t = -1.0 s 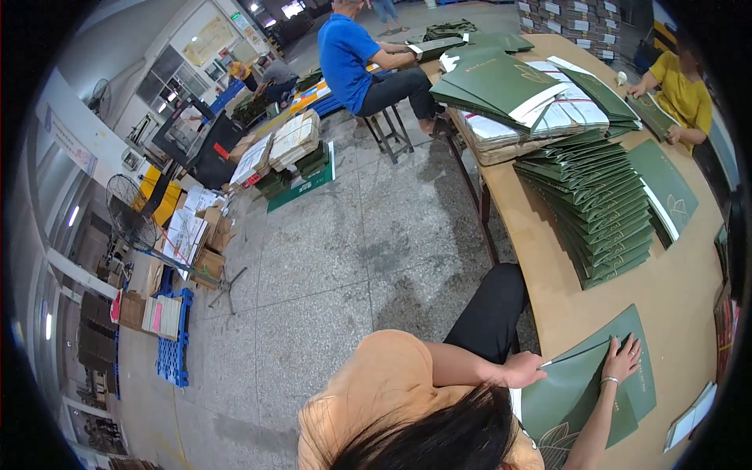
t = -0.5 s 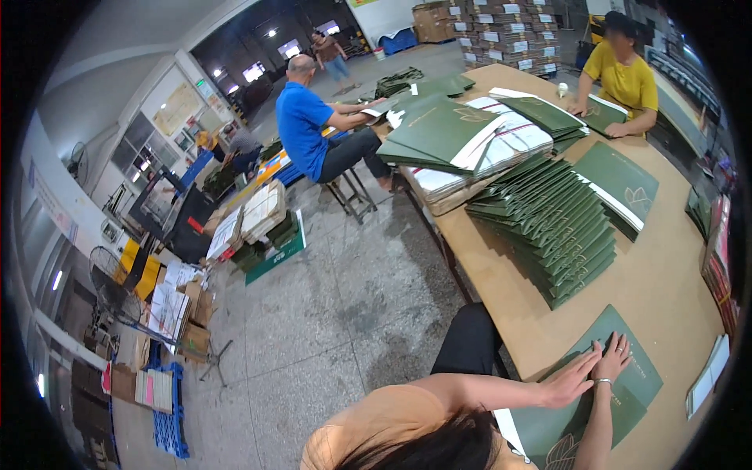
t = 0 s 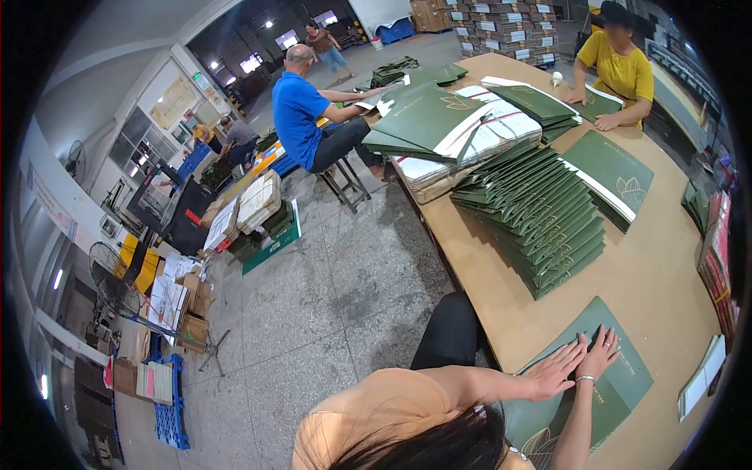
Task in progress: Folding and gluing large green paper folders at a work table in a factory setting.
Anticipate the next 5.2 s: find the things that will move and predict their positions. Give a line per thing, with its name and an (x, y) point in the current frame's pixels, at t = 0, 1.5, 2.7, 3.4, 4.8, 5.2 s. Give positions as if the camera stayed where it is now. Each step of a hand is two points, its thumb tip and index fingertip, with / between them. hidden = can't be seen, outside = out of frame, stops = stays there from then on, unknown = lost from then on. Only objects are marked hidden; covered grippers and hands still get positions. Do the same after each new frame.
green paper folder with gold leaf print: (557, 416) (576, 420) (572, 412) (574, 409) (576, 412) (563, 412)
right hand: (583, 338)/(603, 328) (631, 403)/(625, 416) (636, 388)/(630, 400) (635, 390)/(630, 401) (629, 399)/(630, 401) (587, 430)/(588, 434)

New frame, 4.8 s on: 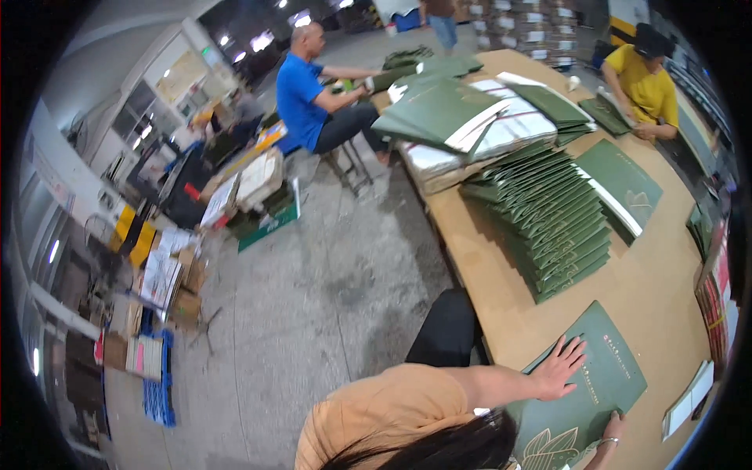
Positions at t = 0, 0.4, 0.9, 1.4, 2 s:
green paper folder with gold leaf print: (562, 417) (549, 417) (551, 418) (543, 413) (552, 415)
right hand: (615, 407)/(616, 408) (572, 435)/(573, 439) (554, 455)/(562, 454) (602, 416)/(614, 416) unknown

